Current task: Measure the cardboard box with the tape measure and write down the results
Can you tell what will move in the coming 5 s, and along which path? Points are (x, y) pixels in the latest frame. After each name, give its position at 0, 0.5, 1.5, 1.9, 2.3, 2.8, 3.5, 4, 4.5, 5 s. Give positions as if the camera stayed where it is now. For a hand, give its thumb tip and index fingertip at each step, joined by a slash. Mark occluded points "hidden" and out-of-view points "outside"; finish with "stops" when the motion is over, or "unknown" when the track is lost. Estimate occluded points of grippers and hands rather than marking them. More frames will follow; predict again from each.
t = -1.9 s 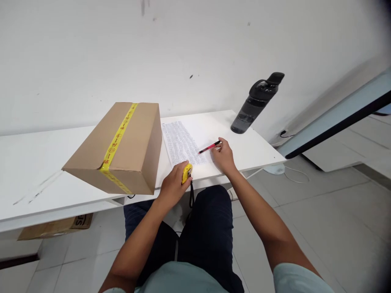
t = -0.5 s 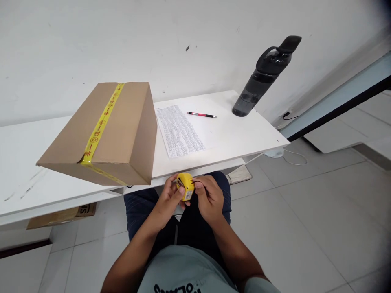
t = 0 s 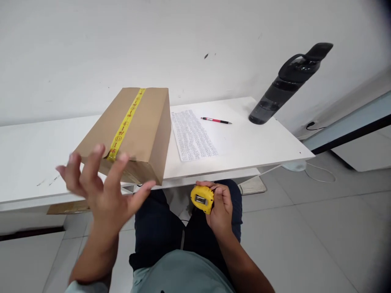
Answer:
cardboard box with yellow tape: (129, 134) (102, 131) (114, 133) stops
yellow tape measure: (202, 198) (191, 205) (170, 203) (178, 203) (178, 205) (184, 205) (190, 198) (186, 200) (202, 190) (177, 101)
left hand: (152, 182)/(130, 159) (42, 155)/(77, 146) (167, 211)/(167, 193) (173, 210)/(168, 190) (163, 201)/(174, 204) (172, 201)/(184, 207) (180, 207)/(181, 191) (175, 203)/(178, 215) (154, 196)/(147, 208) (7, 161)/outside
right hand: (219, 188)/(212, 192) (201, 187)/(197, 193) (178, 220)/(183, 201) (185, 202)/(187, 198) (176, 215)/(179, 194) (181, 211)/(181, 199) (192, 194)/(187, 193) (181, 205)/(183, 199) (200, 191)/(202, 186) (186, 102)/(196, 97)

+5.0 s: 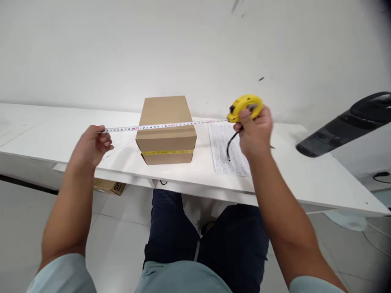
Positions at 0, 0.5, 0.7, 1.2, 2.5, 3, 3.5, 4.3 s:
yellow tape measure: (246, 108) (229, 114) (231, 114) (233, 115) (202, 107) (205, 98) (197, 112) (209, 120)
left hand: (98, 130)/(91, 140) (111, 125)/(114, 125) (112, 120)/(117, 121) (117, 121)/(118, 119) unknown
right hand: (251, 110)/(258, 108) (224, 115)/(230, 108) (223, 115)/(233, 109) (225, 114)/(238, 110) (190, 112)/(206, 102) (193, 98)/(199, 86) (192, 110)/(191, 107) (200, 115)/(206, 112)

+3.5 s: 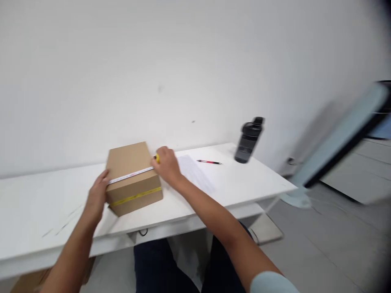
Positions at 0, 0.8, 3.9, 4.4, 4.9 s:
yellow tape measure: (158, 158) (167, 162) (212, 219) (205, 178) (194, 180)
right hand: (153, 158)/(152, 155) (158, 161)/(163, 157) (213, 226)/(216, 209) (205, 182)/(205, 169) (194, 186)/(190, 173)

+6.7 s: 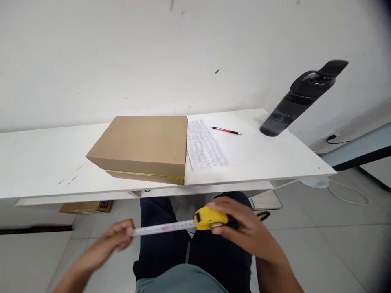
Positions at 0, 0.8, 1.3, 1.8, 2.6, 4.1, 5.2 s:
cardboard box with yellow tape: (143, 149) (143, 148) (147, 159) (124, 122) stops
yellow tape measure: (211, 217) (181, 210) (140, 248) (170, 219) (219, 159) (215, 199) (197, 202)
sheet of paper with handwriting: (212, 143) (212, 143) (212, 143) (212, 143) (212, 143) (212, 143) (202, 151)
left hand: (131, 230)/(121, 241) (99, 176)/(100, 167) (115, 131)/(104, 114) unknown
right hand: (214, 228)/(209, 207) (183, 212)/(177, 185) (139, 273)/(125, 228) (178, 228)/(170, 194) (212, 170)/(245, 144) (219, 213)/(222, 185) (215, 176)/(214, 166)

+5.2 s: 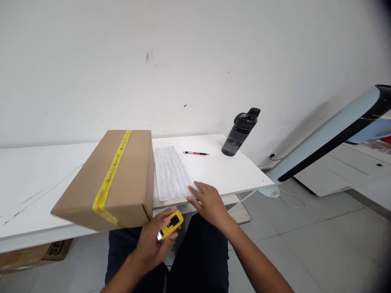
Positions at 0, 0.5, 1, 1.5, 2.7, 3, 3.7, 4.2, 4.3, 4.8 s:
yellow tape measure: (170, 225) (157, 164) (160, 168) (164, 167) stops
red and black pen: (195, 153) (195, 153) (198, 163) (184, 148) (186, 147) stops
sheet of paper with handwriting: (178, 173) (171, 179) (173, 185) stops
left hand: (172, 230)/(171, 216) (159, 164)/(155, 151) (162, 163)/(163, 159) (166, 165)/(166, 160) stops
right hand: (190, 196)/(189, 186) (181, 219)/(179, 204) (209, 157)/(203, 156) (176, 143)/(175, 150) (178, 146)/(179, 152) (179, 145)/(180, 152) stops

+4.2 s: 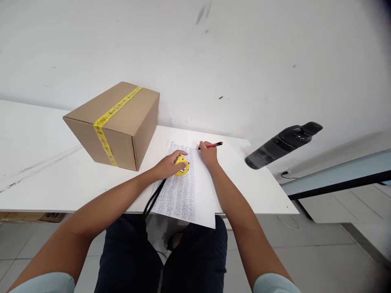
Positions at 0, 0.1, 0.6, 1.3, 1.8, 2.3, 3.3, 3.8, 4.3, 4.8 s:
cardboard box with yellow tape: (115, 125) (115, 125) (115, 125) (115, 125) (115, 125) (122, 127) (146, 172) (151, 177) stops
yellow tape measure: (181, 166) (182, 166) (182, 167) (182, 161) (182, 158) (186, 152) (304, 210) outside (251, 173) (244, 173)
red and black pen: (211, 146) (211, 146) (211, 146) (190, 150) (183, 147) (183, 147) hidden hidden hidden hidden
left hand: (186, 164)/(187, 156) (186, 164)/(186, 156) (187, 165)/(187, 156) (185, 163)/(185, 155) (188, 171)/(185, 150) (129, 133)/(112, 112) (67, 177)/(94, 153) (118, 270)/outside (10, 150)/outside (47, 160)/(47, 151)
right hand: (201, 142)/(201, 149) (202, 142)/(202, 150) (202, 143)/(203, 150) (193, 150)/(192, 143) (180, 165)/(177, 155) (186, 149)/(185, 144) (281, 215)/(327, 212) outside (255, 174)/(253, 154) (251, 178)/(248, 156)

